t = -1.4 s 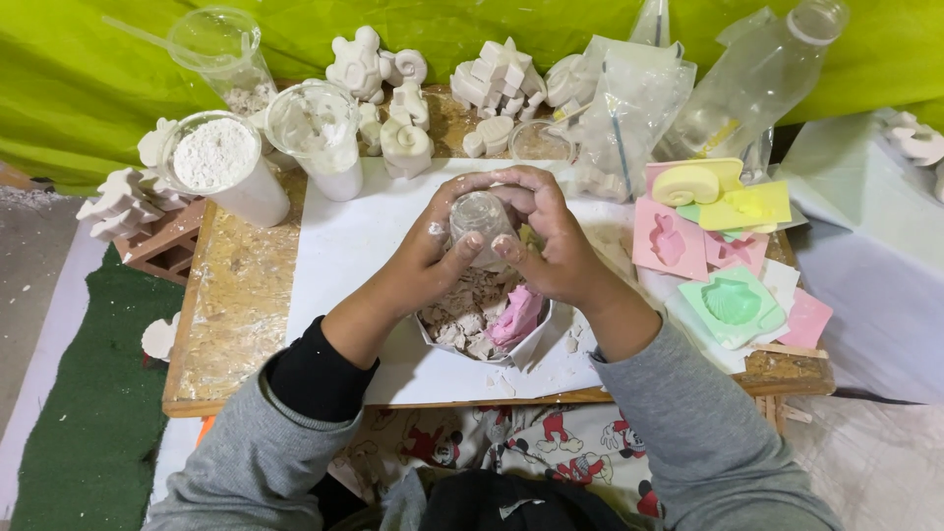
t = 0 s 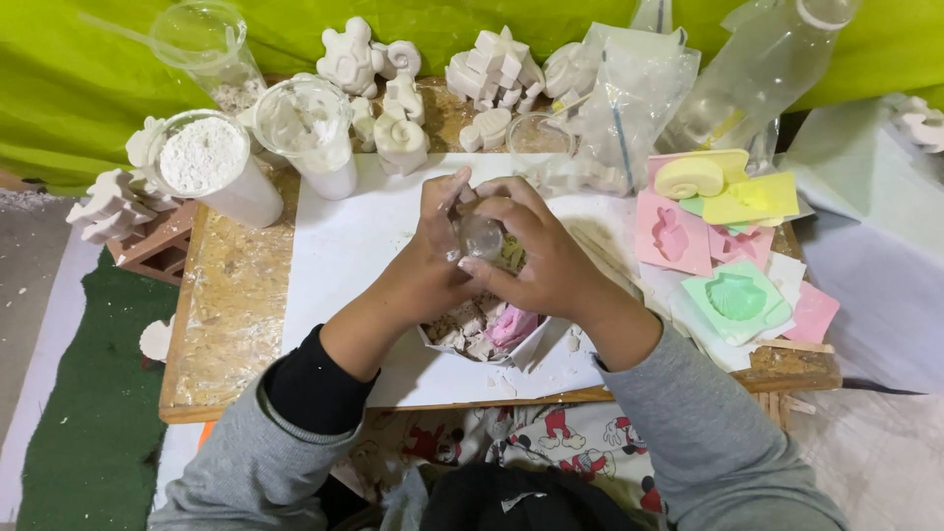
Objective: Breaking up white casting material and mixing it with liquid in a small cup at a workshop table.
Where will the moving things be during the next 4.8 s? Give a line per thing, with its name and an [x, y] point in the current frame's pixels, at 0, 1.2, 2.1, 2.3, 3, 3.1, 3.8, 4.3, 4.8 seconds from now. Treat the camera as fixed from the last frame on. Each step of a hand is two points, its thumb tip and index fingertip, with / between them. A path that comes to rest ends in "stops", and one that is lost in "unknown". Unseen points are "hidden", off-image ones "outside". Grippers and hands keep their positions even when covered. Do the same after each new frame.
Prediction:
small clear plastic cup: [478, 239] [578, 154] [527, 180] [495, 220] [500, 242] stops
white bowl of plaster scraps: [484, 316] [406, 282] [273, 296] [255, 298] stops
tall clear cup partly filled with powder: [310, 134] [310, 134] [310, 134] [310, 134] [369, 155] [394, 158] [420, 161] [466, 181] [458, 182]
left hand: [494, 266]/[472, 169] [330, 269]/[347, 246] [221, 268]/[194, 240] [308, 214]/[240, 146] [375, 171]/[367, 167] [398, 176]/[385, 173] [466, 191]/[390, 131] [483, 200]/[445, 132] [492, 198]/[401, 116]
right hand: [463, 269]/[474, 218] [640, 139]/[598, 125] [515, 223]/[536, 140] [478, 260]/[480, 192] [500, 283]/[480, 222] [504, 288]/[484, 222] [489, 244]/[487, 188] [499, 222]/[486, 211] [527, 208]/[500, 213]

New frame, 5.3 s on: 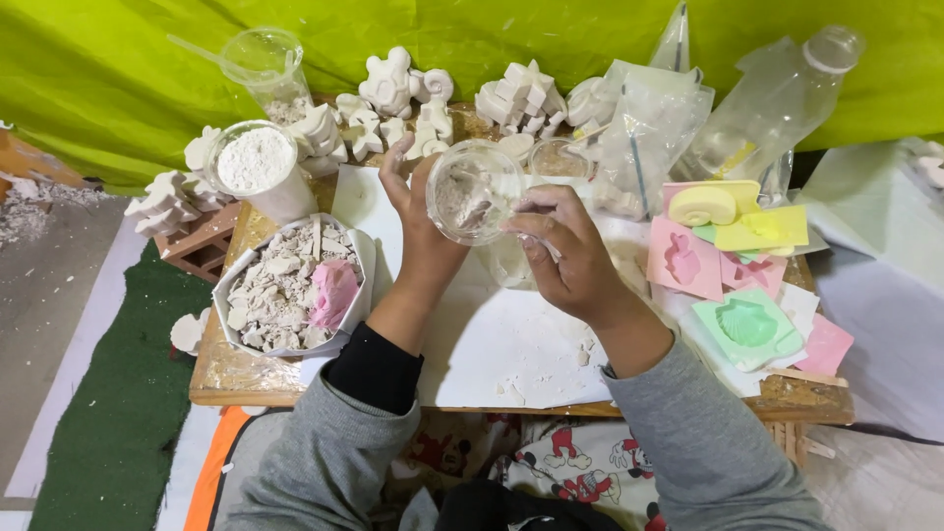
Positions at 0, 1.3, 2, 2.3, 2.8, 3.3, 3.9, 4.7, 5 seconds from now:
tall clear cup partly filled with powder: [472, 195] [482, 187] [486, 187] [452, 171] [423, 162] [427, 162] [442, 163] [489, 197] [492, 195]
clear plastic spoon: [494, 215] [516, 197] [542, 183] [563, 179] [562, 209] [531, 234] [519, 251] [517, 218] [518, 221]
left hand: [498, 199]/[451, 162] [494, 203]/[459, 166] [494, 211]/[462, 167] [465, 195]/[424, 156] [449, 187]/[391, 157] [451, 191]/[397, 163] [461, 195]/[412, 158] [505, 212]/[466, 169] [507, 211]/[471, 167]
right hand: [530, 236]/[503, 227] [571, 192]/[560, 184] [613, 172]/[604, 164] [637, 165]/[629, 157] [612, 170]/[602, 163] [544, 211]/[532, 195] [517, 241]/[495, 228] [538, 223]/[524, 211] [528, 224]/[508, 221]

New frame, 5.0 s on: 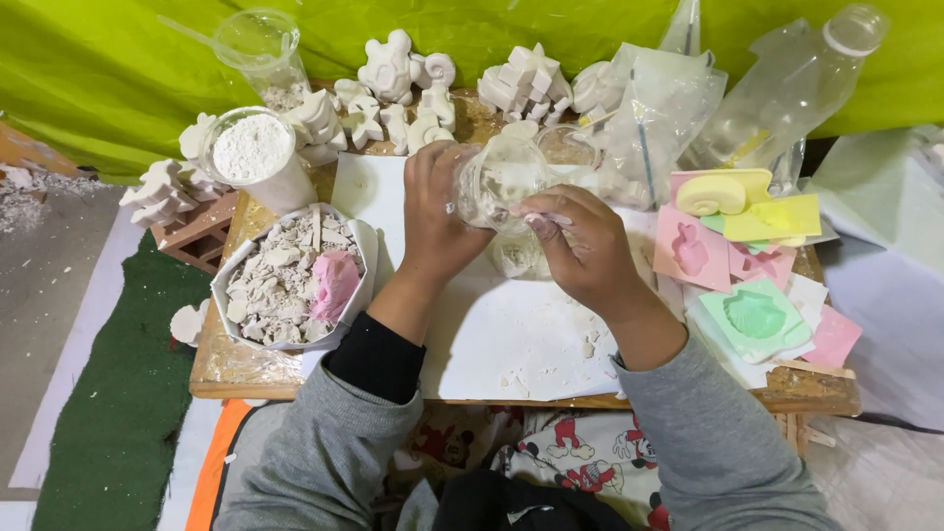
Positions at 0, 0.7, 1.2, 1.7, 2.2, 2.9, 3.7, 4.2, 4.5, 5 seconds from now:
tall clear cup partly filled with powder: [496, 184] [495, 177] [493, 173] [464, 159] [449, 153] [462, 157] [500, 185] [501, 183] [497, 177] [479, 165]
clear plastic spoon: [524, 211] [521, 188] [534, 173] [551, 173] [566, 200] [548, 220] [513, 220] [526, 188] [541, 178] [573, 175]
left hand: [511, 200]/[474, 155] [492, 197]/[465, 147] [490, 200]/[459, 153] [472, 184]/[436, 147] [462, 178]/[412, 139] [466, 187]/[428, 142] [497, 200]/[474, 151] [498, 204]/[473, 153] [499, 201]/[466, 154] [485, 196]/[445, 148]
right hand: [534, 214]/[513, 211] [566, 178]/[550, 178] [607, 162]/[586, 157] [631, 154]/[612, 149] [627, 152]/[609, 149] [549, 216]/[531, 196] [520, 224]/[508, 221] [577, 176]/[564, 177] [603, 161]/[593, 159] [646, 151]/[635, 145]

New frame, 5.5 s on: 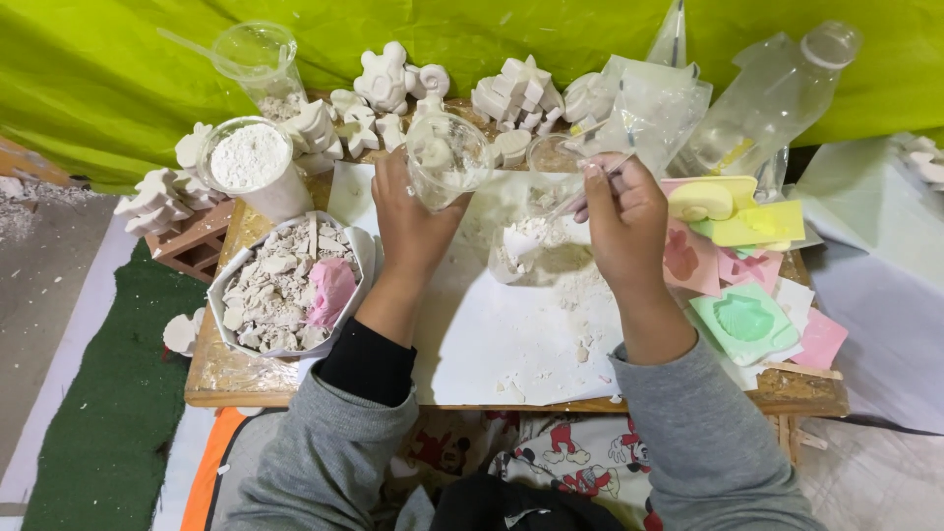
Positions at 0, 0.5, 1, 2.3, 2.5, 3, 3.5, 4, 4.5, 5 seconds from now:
small clear plastic cup: [515, 255] [515, 255] [515, 255] [515, 255] [515, 255] [511, 252] [511, 233] [515, 234] [511, 233] [507, 233]
tall clear cup partly filled with powder: [447, 161] [455, 165] [475, 174] [387, 168] stops
clear plastic spoon: [558, 211] [545, 234] [505, 182] hidden hidden hidden hidden hidden hidden hidden
clear plastic water bottle: [765, 105] [765, 105] [765, 105] [779, 109] [795, 108] [785, 114] [681, 142] [654, 154] [640, 157] [641, 156]
left hand: [464, 194]/[411, 150] [469, 199]/[422, 151] [493, 207]/[457, 156] [459, 217]/[397, 192] [526, 282]/[498, 187] [530, 292]/[508, 237] [529, 261]/[526, 213] [538, 273]/[528, 219] stops
right hand: [595, 175]/[584, 170] [563, 223]/[550, 204] [523, 225]/[529, 184] [726, 120]/[826, 108] [736, 114]/[867, 118] [712, 123]/[857, 122] [626, 155]/[742, 123] [624, 158]/[675, 140] [624, 166]/[641, 157] [620, 170]/[631, 156]

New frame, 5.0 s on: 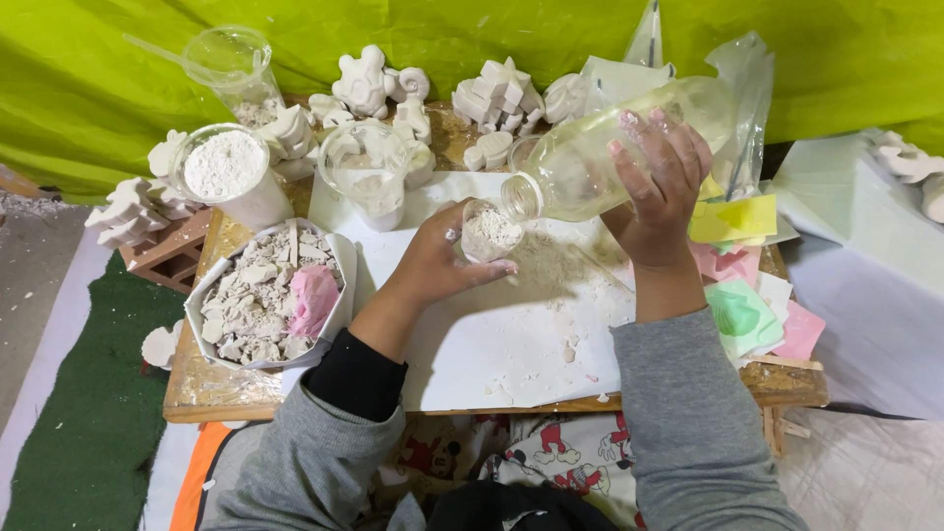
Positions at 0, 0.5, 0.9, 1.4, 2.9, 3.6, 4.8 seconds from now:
clear plastic water bottle: [619, 153] [618, 154] [617, 155] [598, 162] [645, 148] [662, 151] [662, 151]
wooden stirring stick: [597, 263] [597, 263] [597, 263] [597, 263] [597, 263] [608, 268] [570, 172]
right hand: [599, 167]/[610, 154] [596, 167]/[600, 154] [597, 166]/[604, 153] [591, 170]/[641, 145] [606, 170]/[708, 107] [619, 270]/[634, 283] [574, 187]/[595, 133]

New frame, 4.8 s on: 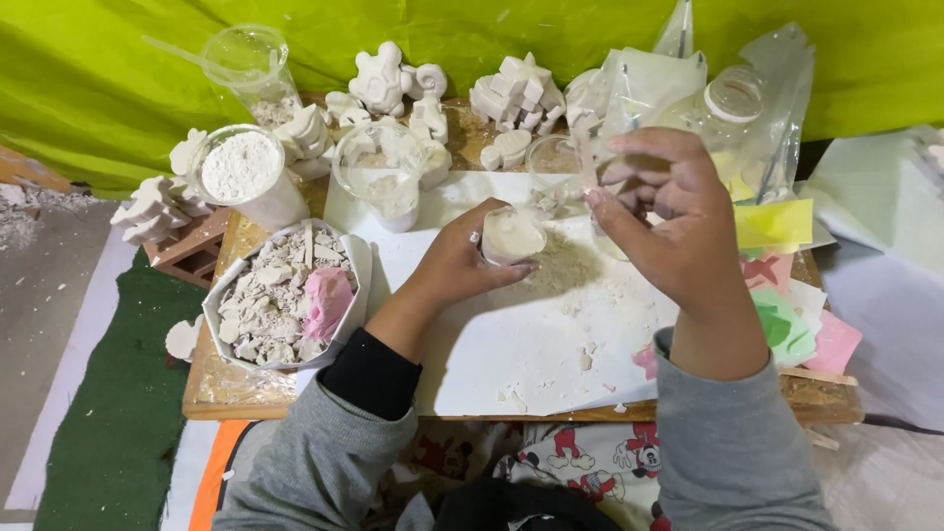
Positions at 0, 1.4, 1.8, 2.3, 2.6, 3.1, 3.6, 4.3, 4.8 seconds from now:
wooden stirring stick: [590, 177] [547, 214] [544, 220] [542, 215] [534, 223] [542, 216] [531, 226] stops
right hand: [593, 194]/[617, 137] [540, 216]/[542, 211] [524, 229]/[521, 224] [529, 220]/[530, 218] [515, 226]/[518, 223] [526, 224]/[529, 222] [515, 230]/[514, 228] [523, 223]/[518, 221] [530, 221]/[520, 227]

